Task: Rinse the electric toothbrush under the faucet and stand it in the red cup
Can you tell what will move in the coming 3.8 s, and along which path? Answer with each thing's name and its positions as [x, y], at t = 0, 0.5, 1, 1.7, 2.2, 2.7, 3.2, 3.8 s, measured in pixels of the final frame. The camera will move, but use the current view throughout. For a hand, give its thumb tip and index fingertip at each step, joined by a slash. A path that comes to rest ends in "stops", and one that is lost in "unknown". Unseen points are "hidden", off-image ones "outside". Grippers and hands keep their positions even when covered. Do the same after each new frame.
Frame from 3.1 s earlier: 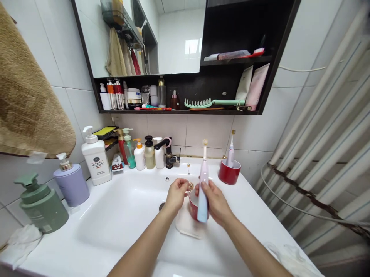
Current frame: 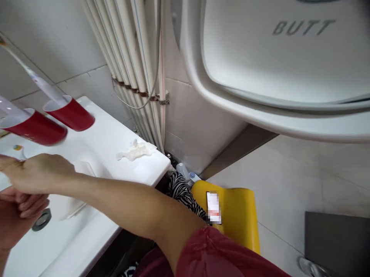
pink and blue electric toothbrush: [51, 92] [51, 92] [51, 92] [55, 101] [32, 182] [3, 189] outside outside
red cup with gold ornament: [71, 114] [71, 114] [66, 111] [82, 124] [66, 182] [58, 183] [49, 184] [49, 184]
white toothbrush head: [14, 55] [14, 55] [14, 55] [11, 57] outside outside outside outside

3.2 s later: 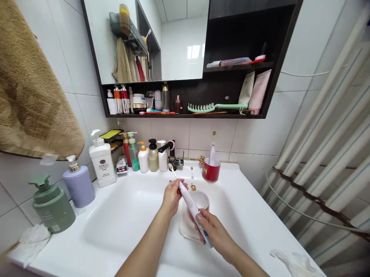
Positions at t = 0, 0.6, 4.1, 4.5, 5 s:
pink and blue electric toothbrush: [194, 212] [188, 213] [187, 199] [197, 208] [221, 204]
white toothbrush head: [173, 172] [167, 175] [194, 184] [189, 179] [184, 171]
left hand: [181, 180]/[184, 182] [174, 181]/[175, 183] [196, 192]/[203, 197] [194, 186]/[196, 188] [185, 177]/[184, 178]
right hand: [197, 214]/[196, 222] [189, 217]/[190, 224] unknown

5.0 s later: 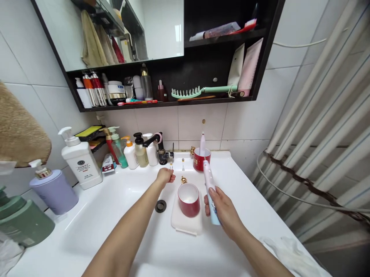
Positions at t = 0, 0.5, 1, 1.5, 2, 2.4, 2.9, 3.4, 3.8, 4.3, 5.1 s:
pink and blue electric toothbrush: [211, 194] [209, 195] [209, 194] [204, 203] [189, 221] [189, 219] [191, 221] [193, 219] [193, 220] [192, 222] [187, 181]
white toothbrush head: [183, 164] [183, 164] [183, 161] [178, 158] [173, 164] [173, 165] [172, 166] [173, 169] [174, 168] [175, 168] [186, 151]
right hand: [210, 190]/[207, 198] [207, 191]/[204, 193] [207, 191]/[203, 191] [201, 199]/[197, 203] [187, 216]/[184, 221] [187, 215]/[186, 221] [187, 216]/[186, 220] [189, 213]/[186, 214] [188, 214]/[186, 217] [188, 214]/[186, 221] [184, 180]/[185, 184]

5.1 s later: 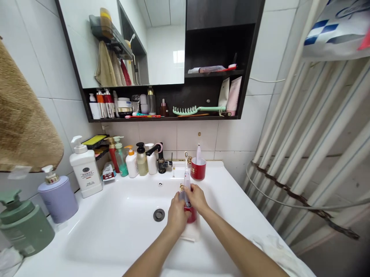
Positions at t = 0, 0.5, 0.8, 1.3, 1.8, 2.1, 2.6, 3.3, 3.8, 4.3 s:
pink and blue electric toothbrush: [199, 156] [199, 156] [199, 156] [199, 156] [196, 171] [187, 190] [191, 189] [186, 225] [185, 228] [192, 219]
pink and blue electric toothbrush: [187, 187] [217, 175] [222, 160] [217, 156] stops
red cup with gold ornament: [198, 169] [198, 169] [198, 169] [198, 169] [199, 186] [193, 213] [194, 217] [192, 205] stops
red cup with gold ornament: [190, 212] [219, 196] [224, 179] [218, 173] stops
white toothbrush head: [199, 138] [199, 138] [199, 138] [199, 138] [196, 149] [184, 166] [196, 155] [163, 182] [161, 183] [174, 171]
white toothbrush head: [186, 160] [221, 149] [225, 140] [219, 139] stops
left hand: [187, 215]/[190, 208] [218, 197]/[218, 192] [224, 177]/[224, 173] [213, 169]/[216, 163] [197, 191]/[198, 188] [191, 217]/[194, 212] [188, 212]/[187, 200] [170, 187]/[172, 191] [168, 188]/[170, 192] [177, 177]/[177, 181]
right hand: [185, 185]/[185, 190] [213, 171]/[212, 176] [218, 159]/[218, 163] [215, 155]/[215, 158] [204, 168]/[206, 162] [187, 194]/[186, 190] [190, 183]/[189, 179] [180, 218]/[176, 219] [177, 220]/[176, 223] [185, 212]/[182, 214]

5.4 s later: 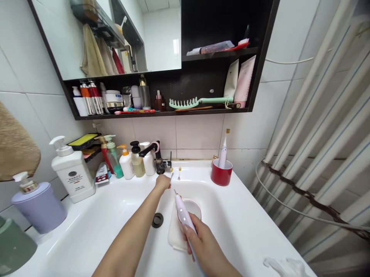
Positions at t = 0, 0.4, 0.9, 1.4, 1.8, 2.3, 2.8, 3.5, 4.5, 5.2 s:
pink and blue electric toothbrush: [188, 229] [185, 250] [185, 249] [186, 246] [187, 245] [191, 191] [193, 194] [197, 157] stops
red cup with gold ornament: [193, 212] [193, 212] [193, 212] [193, 212] [193, 212] [190, 221] [195, 214] [200, 173] [197, 171] [197, 171]
white toothbrush head: hidden [161, 184] [163, 183] [166, 182] [168, 184] [205, 149] [194, 161] [196, 137] stops
right hand: [183, 224]/[179, 219] [177, 233]/[176, 241] [178, 231]/[176, 240] [177, 231]/[174, 233] [178, 231]/[176, 232] [188, 190]/[187, 187] [191, 191]/[189, 194] [204, 166]/[204, 159] [211, 158]/[200, 163] [219, 170]/[222, 168]

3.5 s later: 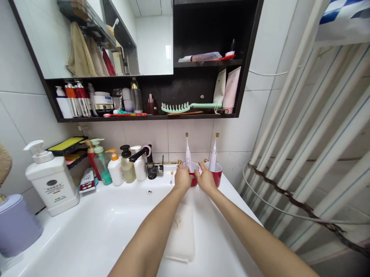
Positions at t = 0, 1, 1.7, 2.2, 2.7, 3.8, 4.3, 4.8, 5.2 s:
pink and blue electric toothbrush: [213, 159] [213, 159] [212, 161] [209, 183] [170, 217] [158, 228] [159, 231] [166, 225] [165, 222]
red cup with gold ornament: [214, 175] [214, 175] [210, 177] [207, 205] [178, 229] [179, 218] stops
white toothbrush head: [216, 140] [216, 140] [216, 140] [210, 154] [163, 188] [137, 189] [136, 191] [150, 186] [165, 178]
left hand: [192, 176]/[191, 173] [155, 157]/[174, 170] [173, 221]/[171, 233] [171, 212]/[172, 212] [169, 197]/[171, 197] [146, 196]/[148, 196] [146, 197]/[147, 197] [154, 190]/[154, 192] [165, 184]/[165, 184]
right hand: [196, 170]/[196, 162] [202, 163]/[191, 168] [210, 174]/[213, 171] [209, 206]/[210, 203] [179, 235]/[179, 234] [160, 241]/[160, 240] [162, 242]/[160, 242] [170, 236]/[168, 242] [169, 236]/[164, 234]

